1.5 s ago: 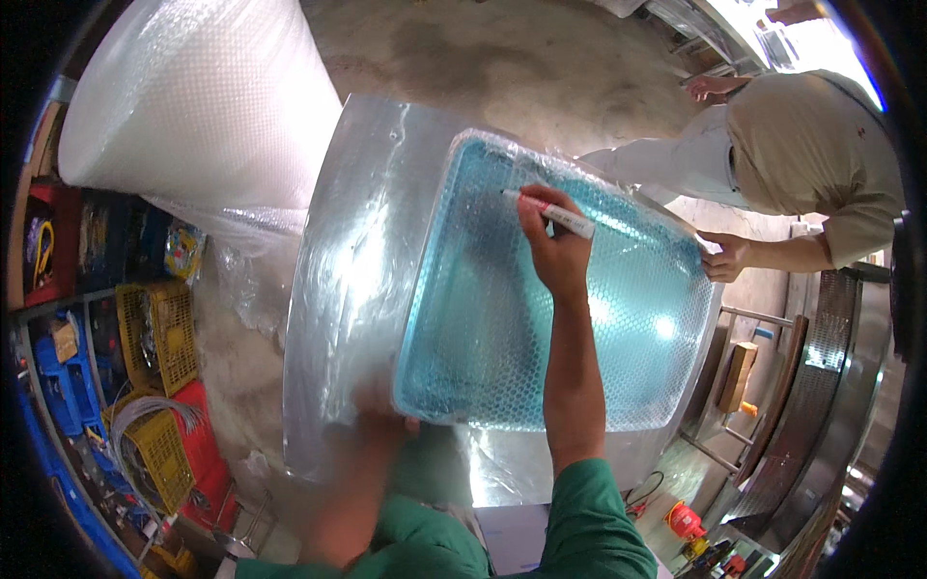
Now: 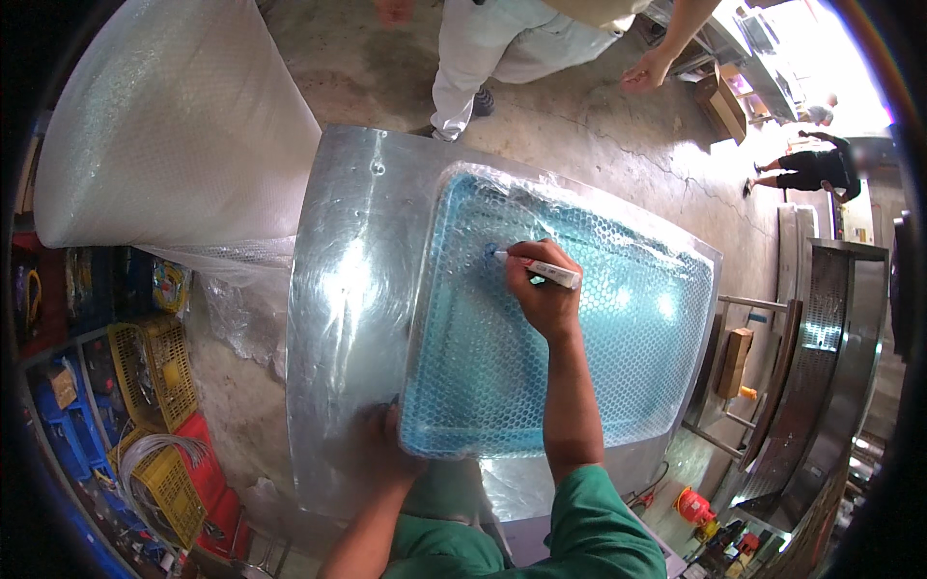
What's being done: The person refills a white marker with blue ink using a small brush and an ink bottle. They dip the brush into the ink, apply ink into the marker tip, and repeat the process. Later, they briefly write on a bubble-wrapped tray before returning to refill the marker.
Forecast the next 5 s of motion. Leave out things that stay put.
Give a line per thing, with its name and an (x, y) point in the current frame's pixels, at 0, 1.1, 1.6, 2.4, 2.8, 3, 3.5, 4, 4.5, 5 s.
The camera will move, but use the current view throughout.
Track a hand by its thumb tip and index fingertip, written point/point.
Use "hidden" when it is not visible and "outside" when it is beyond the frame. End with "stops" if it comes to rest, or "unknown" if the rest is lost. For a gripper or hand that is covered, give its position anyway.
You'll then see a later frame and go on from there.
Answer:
white marker: (543, 269) (567, 262) (554, 263) (576, 260) (654, 280) (619, 396) (615, 559) outside outside outside
left hand: (426, 431)/(395, 407) (427, 429)/(410, 403) (430, 428)/(405, 402) (424, 426)/(406, 406) (421, 419)/(402, 403) (407, 408)/(374, 385) (481, 412)/(461, 374) (557, 547)/(561, 530) outside outside
right hand: (506, 265)/(509, 253) (529, 255)/(533, 244) (526, 255)/(528, 248) (540, 248)/(543, 244) (630, 259)/(616, 254) (605, 384)/(601, 368) (599, 567)/(598, 558) outside outside outside

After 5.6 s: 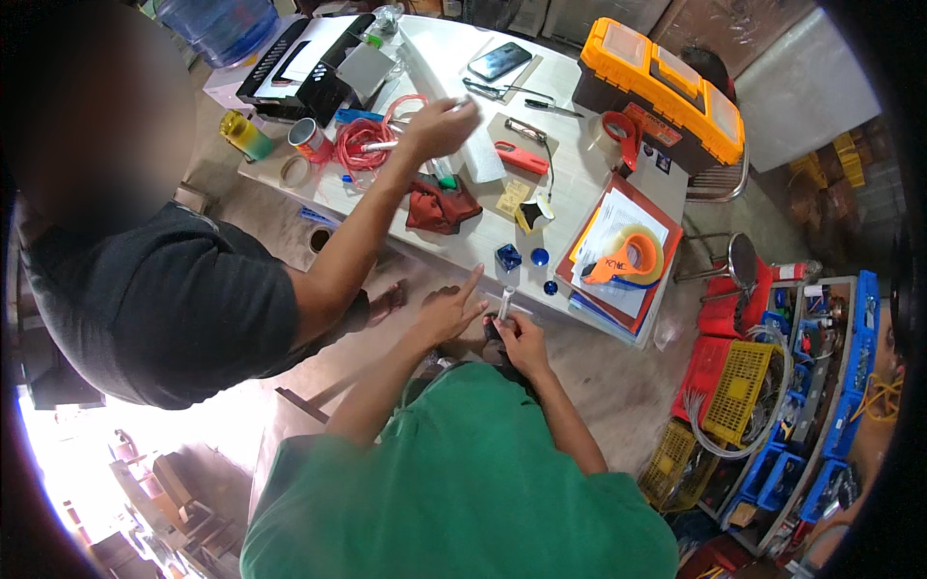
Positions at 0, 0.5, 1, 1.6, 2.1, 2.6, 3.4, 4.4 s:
right hand: (496, 323)/(500, 318) (495, 324)/(502, 320) (503, 315)/(511, 321) (500, 314)/(505, 316) (505, 314)/(508, 316) stops

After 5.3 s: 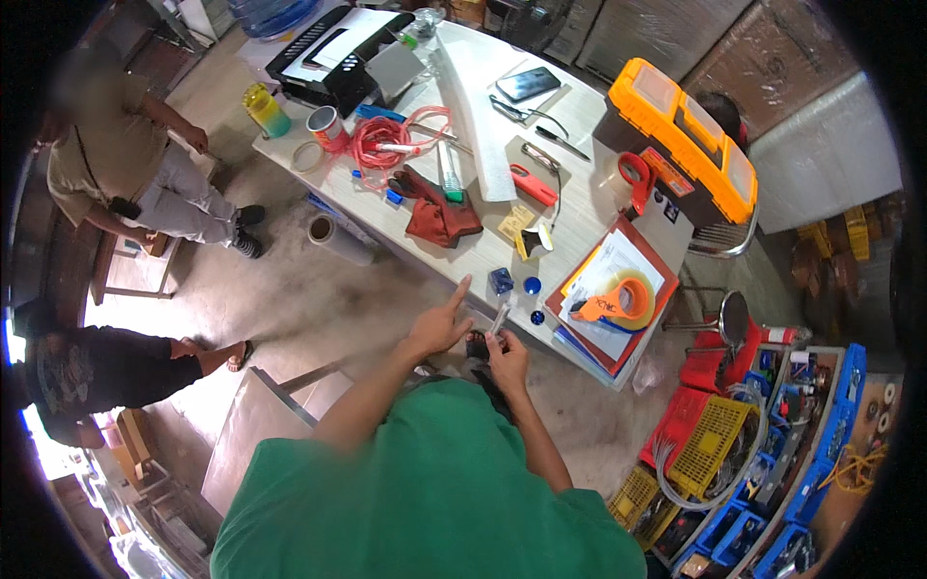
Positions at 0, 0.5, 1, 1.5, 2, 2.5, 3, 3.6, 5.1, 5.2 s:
white marker: (500, 318) (502, 320) (476, 321) (454, 330) (450, 333) (442, 337) (445, 336) (436, 340) (397, 346) (396, 345)
left hand: (470, 323)/(463, 275) (470, 325)/(460, 275) (481, 331)/(481, 313) (463, 340)/(458, 321) (455, 342)/(453, 323) (447, 343)/(446, 323) (448, 346)/(446, 326) (438, 348)/(437, 327) (403, 356)/(394, 336) (403, 355)/(394, 336)
right hand: (488, 334)/(492, 334) (492, 331)/(494, 333) (477, 341)/(482, 328) (510, 286)/(517, 279) (515, 284)/(519, 275) (513, 281)/(516, 274) (514, 282)/(517, 275) (517, 276)/(519, 270) (527, 279)/(530, 273) (526, 279)/(530, 273)

